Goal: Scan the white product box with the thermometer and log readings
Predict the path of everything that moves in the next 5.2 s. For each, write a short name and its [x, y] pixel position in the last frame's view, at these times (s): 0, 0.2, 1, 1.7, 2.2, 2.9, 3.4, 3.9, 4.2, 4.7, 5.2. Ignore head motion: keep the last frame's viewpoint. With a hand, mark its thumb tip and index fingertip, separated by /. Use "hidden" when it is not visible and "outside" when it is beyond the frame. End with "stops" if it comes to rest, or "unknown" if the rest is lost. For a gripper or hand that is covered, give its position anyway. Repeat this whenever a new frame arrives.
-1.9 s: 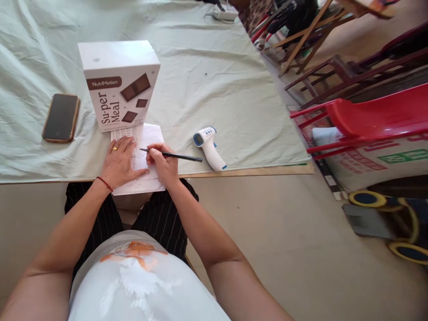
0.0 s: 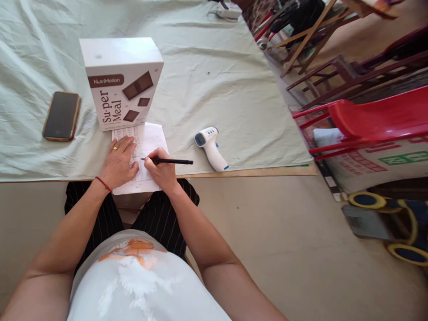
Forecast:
white NutriMotion Super Meal box: [122, 87] [122, 87] [122, 87] [122, 87] [122, 87] [121, 86] [125, 129] [128, 136] stops
black pen: [167, 160] [167, 161] [167, 161] [168, 162] [163, 163] [151, 145] hidden hidden hidden hidden hidden
white and blue infrared thermometer: [211, 147] [211, 147] [211, 147] [211, 147] [211, 147] [211, 147] [211, 147] [208, 142] [207, 143] [145, 188] [143, 183]
left hand: [135, 162]/[138, 147] [134, 162]/[138, 147] [135, 162]/[139, 147] [134, 162]/[138, 147] [132, 161]/[136, 148] [119, 119]/[100, 103] [117, 152]/[107, 140] [118, 160]/[106, 143] [118, 161]/[108, 141] [118, 159]/[111, 143] [119, 159]/[112, 143]
right hand: [147, 159]/[149, 161] [146, 159]/[150, 161] [147, 159]/[151, 161] [149, 159]/[152, 162] [159, 151]/[154, 143] [147, 162]/[143, 150] [144, 163]/[143, 149] [191, 150]/[199, 139] [197, 146]/[203, 144] [125, 200]/[132, 195] [124, 192]/[130, 191]

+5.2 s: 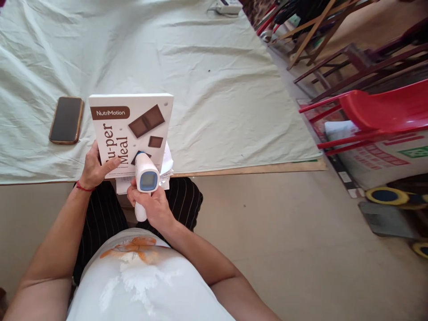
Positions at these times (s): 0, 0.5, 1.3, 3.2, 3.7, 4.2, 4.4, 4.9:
white NutriMotion Super Meal box: [131, 136] [131, 135] [131, 135] [120, 122] [115, 93] stops
black pen: hidden hidden hidden [157, 146] [155, 144] [193, 133] [171, 155] [180, 153]
white and blue infrared thermometer: [145, 182] [145, 182] [145, 182] [212, 144] stops
left hand: [121, 160]/[115, 144] [120, 160]/[114, 144] [120, 160]/[114, 144] [116, 154]/[99, 130] [111, 129]/[84, 117] [144, 171]/[139, 151] stops
right hand: [128, 191]/[133, 190] [126, 192]/[133, 193] [127, 191]/[133, 193] [155, 149]/[154, 138] [155, 148]/[149, 136] [174, 141]/[177, 126] [177, 149]/[157, 141] [154, 154]/[154, 154]

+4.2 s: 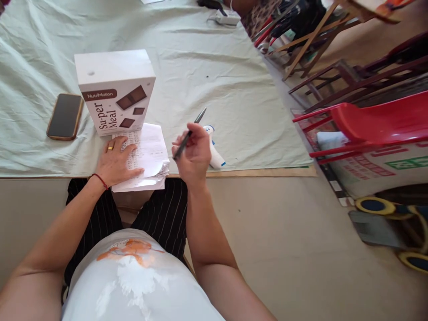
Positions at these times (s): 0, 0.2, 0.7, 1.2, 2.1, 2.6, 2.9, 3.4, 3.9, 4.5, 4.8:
black pen: [189, 135] [167, 154] [177, 154] [169, 164] stops
right hand: [171, 142]/[174, 127] [173, 148]/[154, 141] [151, 154]/[151, 154] [148, 160]/[149, 163] stops

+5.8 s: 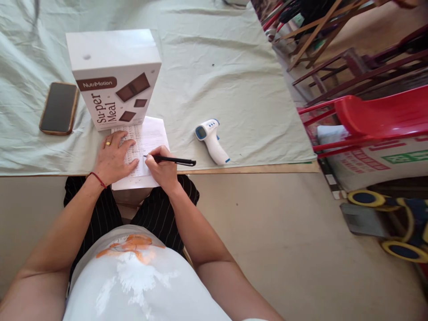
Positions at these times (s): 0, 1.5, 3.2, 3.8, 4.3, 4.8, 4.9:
white NutriMotion Super Meal box: [115, 82] hidden [131, 142] stops
black pen: [170, 160] [175, 144] stops
white and blue infrared thermometer: [211, 141] [211, 141] [160, 201] [146, 195] stops
right hand: [150, 156]/[151, 159] [157, 159]/[159, 138] [134, 221]/[140, 208] [124, 209]/[131, 202] [123, 209]/[133, 208] stops

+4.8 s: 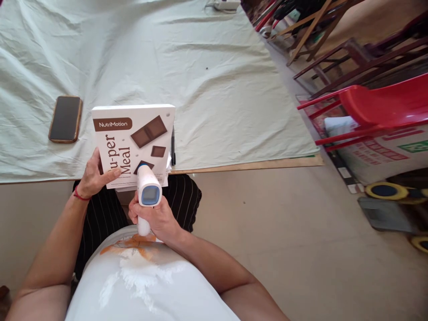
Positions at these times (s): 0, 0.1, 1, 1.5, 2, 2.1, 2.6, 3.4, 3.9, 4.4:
white NutriMotion Super Meal box: [134, 146] [134, 146] [134, 146] [131, 128] [105, 86] [110, 93] [115, 101] stops
black pen: [174, 146] [174, 146] [174, 146] [174, 146] [174, 146] [174, 146] [173, 143] [152, 162] [169, 165] [164, 165]
white and blue infrared thermometer: [148, 194] [148, 194] [148, 195] [210, 139] [208, 137] [207, 135] [211, 140] stops
left hand: [123, 171]/[115, 154] [123, 171]/[115, 154] [123, 172]/[115, 154] [123, 159]/[107, 136] [105, 123]/[86, 100] [105, 123]/[90, 103] [107, 134]/[83, 118] [142, 166]/[139, 148] [138, 164]/[137, 154] [137, 164]/[137, 158]
right hand: [128, 209]/[137, 207] [128, 209]/[137, 207] [127, 209]/[136, 206] [197, 151]/[205, 140] [198, 137]/[206, 134] [190, 137]/[194, 134] [173, 147]/[167, 134] [145, 149]/[137, 148] [150, 160]/[152, 162] [149, 161]/[151, 166]

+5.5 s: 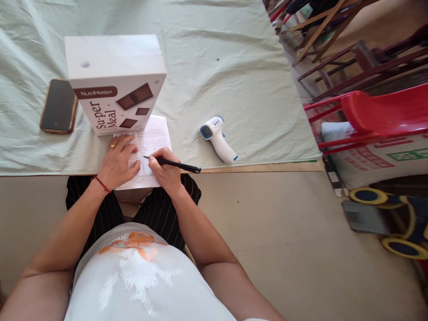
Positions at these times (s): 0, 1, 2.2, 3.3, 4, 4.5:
white NutriMotion Super Meal box: [117, 86] [117, 86] [117, 86] [114, 88] [134, 142] [135, 140]
black pen: [172, 163] [172, 163] [172, 164] [167, 147] hidden hidden
left hand: [136, 160]/[137, 154] [136, 159]/[136, 154] [135, 160]/[137, 154] [115, 126]/[96, 101] [124, 167]/[120, 150] [124, 166]/[120, 149]
right hand: [151, 157]/[153, 162] [152, 157]/[153, 162] [152, 158]/[154, 162] [156, 160]/[154, 143] [155, 159]/[153, 143] [162, 156]/[153, 144]

